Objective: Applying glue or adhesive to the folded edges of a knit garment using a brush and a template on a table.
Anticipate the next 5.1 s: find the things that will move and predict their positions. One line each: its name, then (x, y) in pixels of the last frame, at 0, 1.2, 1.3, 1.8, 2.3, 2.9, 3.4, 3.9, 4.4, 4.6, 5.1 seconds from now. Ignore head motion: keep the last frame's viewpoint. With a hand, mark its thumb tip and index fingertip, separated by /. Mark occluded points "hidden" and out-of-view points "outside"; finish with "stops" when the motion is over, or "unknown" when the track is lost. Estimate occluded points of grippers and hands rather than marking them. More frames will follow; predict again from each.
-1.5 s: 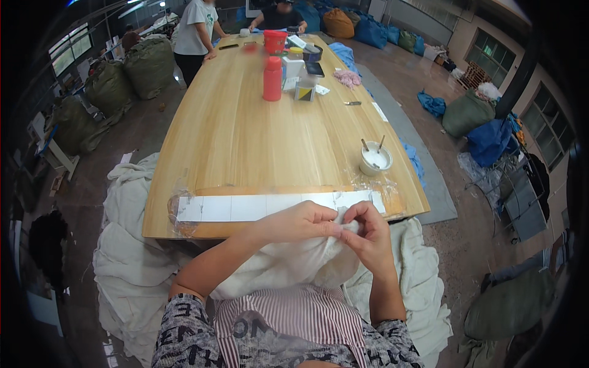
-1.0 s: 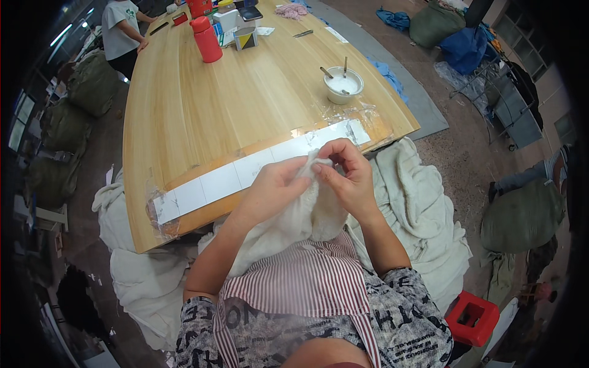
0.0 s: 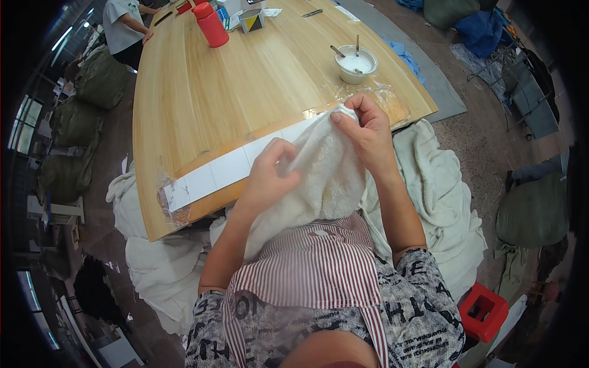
cream knit garment: (313, 184) (318, 200) (319, 200) (319, 188) (304, 171) (225, 59) (221, 80) (222, 89) (223, 103) (219, 115) (224, 119)
left hand: (301, 174)/(292, 160) (302, 173)/(301, 160) (302, 173)/(302, 159) (286, 225)/(282, 200) (272, 169)/(272, 146) (184, 131)/(181, 123) (216, 95)/(209, 94) (201, 137)/(197, 132) (177, 165)/(178, 154) (179, 185)/(180, 172) (179, 193)/(182, 184)
right hand: (334, 116)/(342, 115) (323, 155)/(316, 148) (314, 164)/(308, 157) (347, 129)/(350, 129) (522, 130)/(505, 114) (333, 80)/(331, 79) (323, 126)/(322, 124) (324, 125)/(323, 124) (336, 132)/(333, 126) (333, 138)/(330, 133) (332, 141)/(329, 134)

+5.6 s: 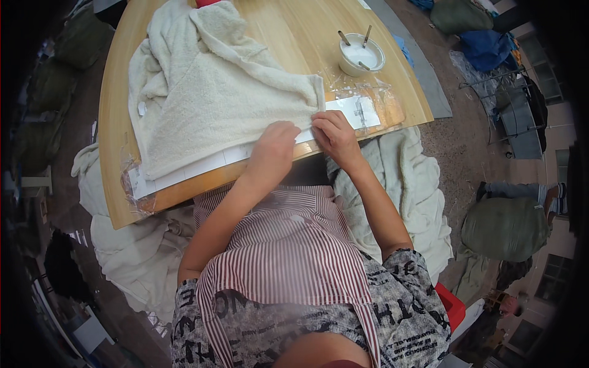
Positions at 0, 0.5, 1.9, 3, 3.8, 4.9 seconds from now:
cream knit garment: (212, 92) (216, 90) (217, 96) (211, 96) (204, 90) (102, 98)
thin glue brush: (364, 65) (364, 65) (338, 124) (271, 130) (201, 150) (366, 61)
left hand: (292, 143)/(295, 134) (309, 151)/(303, 123) (306, 150)/(314, 127) (321, 154)/(319, 129) (321, 144)/(320, 126) (63, 206)/(66, 205)
right hand: (316, 129)/(316, 124) (320, 130)/(314, 123) (338, 123)/(336, 122) (271, 131)/(268, 131) (195, 153)/(195, 148) (391, 83)/(402, 76)

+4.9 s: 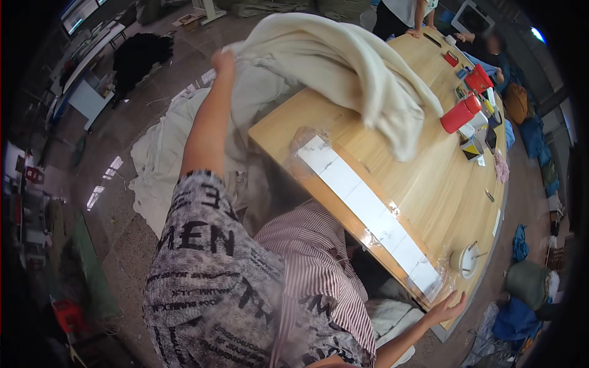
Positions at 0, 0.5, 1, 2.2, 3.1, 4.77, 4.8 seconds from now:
cream knit garment: hidden hidden (386, 338) (386, 353) (334, 265) (354, 247) (360, 253)
left hand: (227, 51)/(227, 54) (250, 187)/(251, 191) (267, 185)/(267, 188) (361, 271)/(372, 272) (272, 195)/(279, 177) (355, 213)/(356, 213) (365, 236)/(366, 238)
right hand: (457, 292)/(464, 294) (380, 305)/(390, 299) (351, 321)/(365, 319) (361, 326)/(368, 326) (357, 266)/(352, 261) (411, 272)/(411, 269) (411, 272)/(411, 269)

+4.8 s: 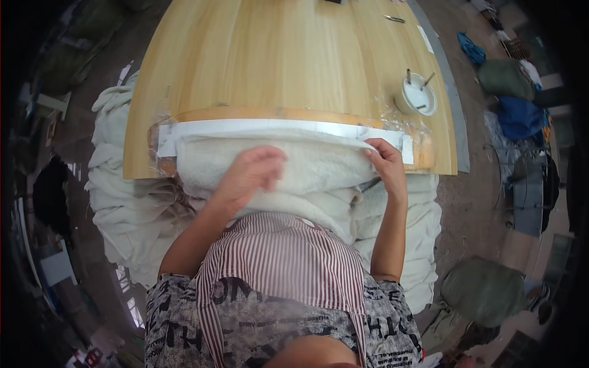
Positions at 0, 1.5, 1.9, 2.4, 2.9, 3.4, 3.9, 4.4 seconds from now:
cream knit garment: (294, 175) (280, 172) (278, 169) (276, 170) (281, 171) (303, 172) (305, 177) (276, 176)
left hand: (275, 162)/(281, 160) (319, 168)/(316, 176) (320, 169)/(313, 179) (319, 175)/(313, 186) (320, 178)/(319, 178) (319, 181)/(326, 166) (286, 175)/(298, 165) (202, 160)/(206, 155)
right hand: (365, 150)/(363, 147) (324, 152)/(327, 157) (340, 154)/(346, 153) (325, 153)/(327, 157) (339, 187)/(346, 176) (360, 153)/(361, 152) (370, 140)/(371, 140) (357, 139)/(360, 141)

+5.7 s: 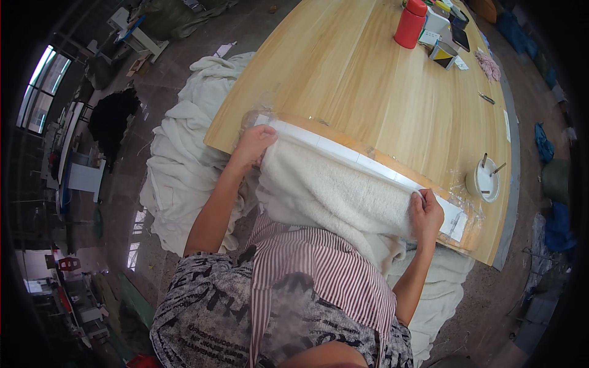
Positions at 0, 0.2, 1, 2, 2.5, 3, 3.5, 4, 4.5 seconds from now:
cream knit garment: (333, 198) (334, 196) (337, 194) (358, 213) (366, 214) (355, 214) (354, 215) (347, 212) (347, 213)
left hand: (271, 135)/(272, 132) (275, 134)/(277, 132) (271, 141)/(266, 140) (391, 208)/(403, 200) (391, 207)/(404, 200) (390, 204)/(391, 212) (388, 216)/(391, 218) (384, 226)/(385, 225) (385, 215)/(385, 220)
right hand: (415, 195)/(417, 197) (415, 195)/(418, 197) (412, 194)/(414, 195) (414, 199)/(421, 201) (425, 217)/(432, 214) (412, 238)/(414, 233) (408, 240)/(410, 234) (393, 215)/(393, 215) (398, 211)/(398, 215)

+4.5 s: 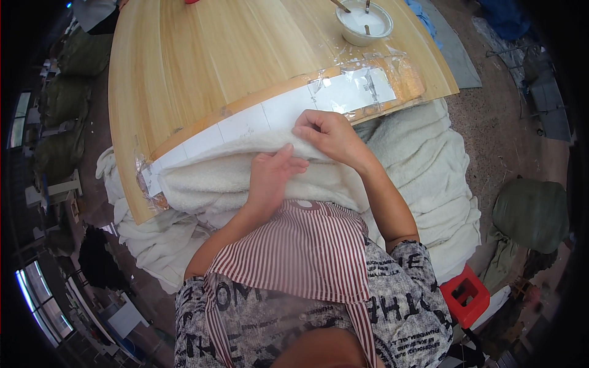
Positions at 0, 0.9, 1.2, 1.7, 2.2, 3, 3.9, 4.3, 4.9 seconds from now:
cream knit garment: (253, 177) (249, 178) (247, 178) (251, 176) (262, 168) (267, 154) (262, 160) (259, 159) (257, 163)
thin glue brush: (367, 29) (367, 29) (367, 29) (367, 29) (367, 29) (367, 29) (399, 31) (340, 90) (329, 89)
left hand: (288, 145)/(297, 147) (294, 150)/(297, 149) (292, 150)/(297, 153) (308, 163)/(307, 157) (312, 146)/(314, 127) (317, 145)/(318, 117) (321, 141)/(321, 114) (320, 140)/(322, 115) (322, 134)/(325, 114)
right hand: (297, 131)/(303, 132) (294, 130)/(300, 132) (316, 148)/(316, 136) (310, 140)/(308, 130) (318, 102)/(322, 98) (324, 84)/(334, 80) (407, 27)/(397, 28) (351, 85)/(343, 86) (349, 77)/(336, 83)

